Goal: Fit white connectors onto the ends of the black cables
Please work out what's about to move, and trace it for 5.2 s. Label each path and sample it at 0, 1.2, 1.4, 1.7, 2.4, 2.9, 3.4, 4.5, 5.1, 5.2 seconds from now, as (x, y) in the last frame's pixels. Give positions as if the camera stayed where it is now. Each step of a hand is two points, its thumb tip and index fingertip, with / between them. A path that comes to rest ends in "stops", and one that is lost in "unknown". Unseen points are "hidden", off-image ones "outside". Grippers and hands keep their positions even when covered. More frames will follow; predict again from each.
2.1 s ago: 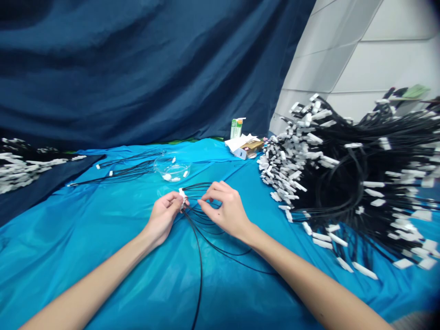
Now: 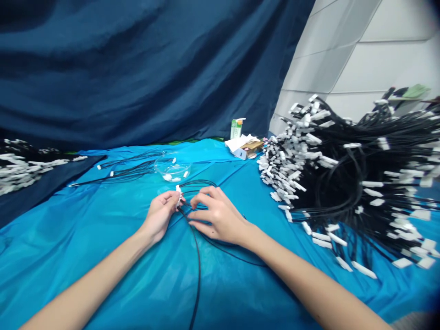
right hand: (193, 222)/(191, 219) (189, 218)/(191, 219) (189, 217)/(189, 217) (188, 217)/(190, 218) (189, 218)/(184, 214) (203, 190)/(198, 192) (205, 190)/(201, 188) (205, 194)/(203, 195) (207, 198)/(200, 199) (208, 198)/(199, 200)

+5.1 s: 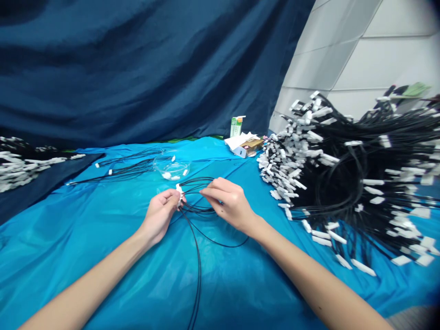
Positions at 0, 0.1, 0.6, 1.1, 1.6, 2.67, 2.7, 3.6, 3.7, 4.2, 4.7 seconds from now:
bunch of black cables with white connectors: (193, 209) (193, 209) (194, 213) (195, 216) (187, 204) (188, 203) (189, 203) (185, 202) (193, 209) stops
left hand: (184, 194)/(183, 199) (184, 194)/(183, 199) (187, 196)/(185, 202) (192, 200)/(189, 205) (186, 196)/(184, 201) (186, 196)/(185, 201) (186, 196)/(185, 201) (186, 196)/(185, 201) (186, 195)/(185, 200) (188, 196)/(187, 201) (184, 195)/(184, 199)
right hand: (207, 196)/(199, 197) (207, 197)/(199, 198) (199, 201)/(195, 202) (198, 205)/(193, 208) (191, 224)/(186, 222) (188, 225)/(187, 225) (188, 226)/(187, 225) (192, 213)/(184, 211) (198, 199)/(191, 199) (221, 177)/(214, 169) (203, 194)/(203, 196)

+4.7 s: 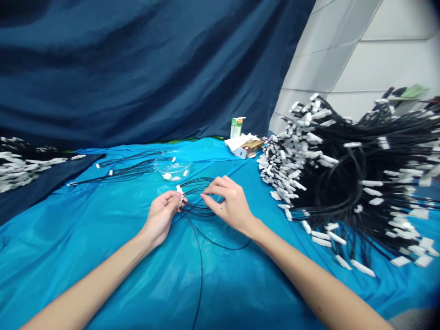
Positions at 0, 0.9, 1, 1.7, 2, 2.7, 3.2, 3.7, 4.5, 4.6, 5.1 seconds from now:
left hand: (185, 195)/(184, 200) (186, 195)/(184, 199) (186, 196)/(184, 199) (187, 197)/(184, 201) (188, 198)/(186, 202) (188, 198)/(186, 203) (188, 198)/(186, 203) (190, 199)/(188, 205) (192, 201)/(190, 206) (191, 199)/(189, 204) (183, 195)/(181, 199)
right hand: (203, 195)/(203, 197) (205, 196)/(204, 200) (205, 196)/(204, 200) (202, 199)/(202, 204) (199, 203)/(198, 204) (201, 204)/(203, 207) (201, 205)/(203, 208) (200, 206)/(203, 209) (199, 206)/(201, 208) (199, 204)/(200, 205) (192, 226)/(198, 227)

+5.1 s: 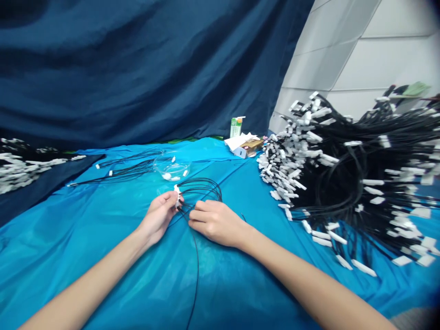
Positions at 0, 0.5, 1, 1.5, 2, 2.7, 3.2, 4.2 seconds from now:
bunch of black cables with white connectors: (189, 205) (190, 206) (193, 206) (194, 208) (194, 211) (195, 215) (195, 217) (197, 219)
left hand: (183, 195)/(181, 199) (183, 197)/(182, 200) (183, 195)/(182, 199) (184, 196)/(183, 200) (186, 196)/(184, 202) (187, 198)/(185, 203) (188, 200)/(186, 206) (191, 201)/(189, 208)
right hand: (191, 226)/(198, 227) (190, 226)/(189, 226) (221, 174)/(212, 173) (204, 192)/(204, 191) (202, 200)/(205, 204) (201, 202)/(203, 206) (198, 206)/(193, 209) (200, 207)/(196, 209)

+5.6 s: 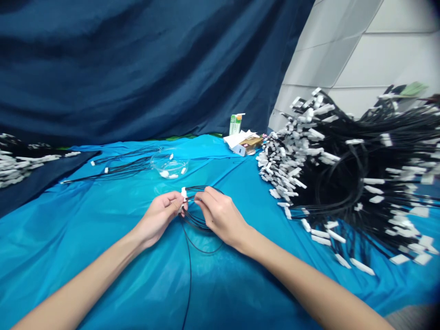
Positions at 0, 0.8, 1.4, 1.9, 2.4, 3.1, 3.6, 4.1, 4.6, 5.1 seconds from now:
bunch of black cables with white connectors: (194, 218) (194, 218) (195, 218) (194, 215) (194, 219) (193, 222) (195, 225) (195, 226) (195, 230) (194, 225)
left hand: (187, 199)/(184, 206) (188, 199)/(185, 206) (190, 199)/(186, 205) (186, 197)/(183, 204) (187, 199)/(186, 205) (185, 200)/(184, 206) (189, 205)/(186, 211) (190, 205)/(186, 213) (190, 210)/(188, 213) (190, 205)/(188, 208)
right hand: (199, 203)/(194, 203) (199, 203)/(195, 202) (199, 205)/(196, 204) (197, 202)/(197, 205) (199, 202)/(191, 196) (200, 202)/(192, 195) (199, 205)/(191, 201) (199, 208)/(189, 207) (196, 213)/(189, 213) (193, 214)/(186, 210)

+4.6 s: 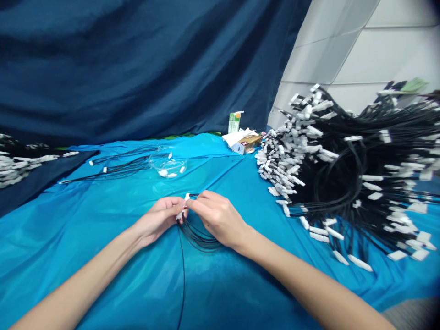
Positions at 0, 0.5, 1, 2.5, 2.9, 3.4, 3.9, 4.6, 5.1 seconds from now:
bunch of black cables with white connectors: (193, 228) (192, 223) (185, 204) (195, 215) (194, 217) (196, 221) stops
left hand: (188, 208)/(187, 212) (188, 203)/(187, 207) (176, 191)/(174, 194) (188, 199)/(185, 203) (187, 198)/(185, 203) (189, 200)/(187, 208) (193, 204)/(189, 212) (191, 206)/(186, 212) (189, 202)/(186, 210)
right hand: (194, 211)/(188, 212) (191, 213)/(185, 209) (203, 188)/(196, 181) (199, 200)/(197, 207) (197, 202)/(199, 204) (196, 204)/(201, 206) (196, 206)/(200, 209) stops

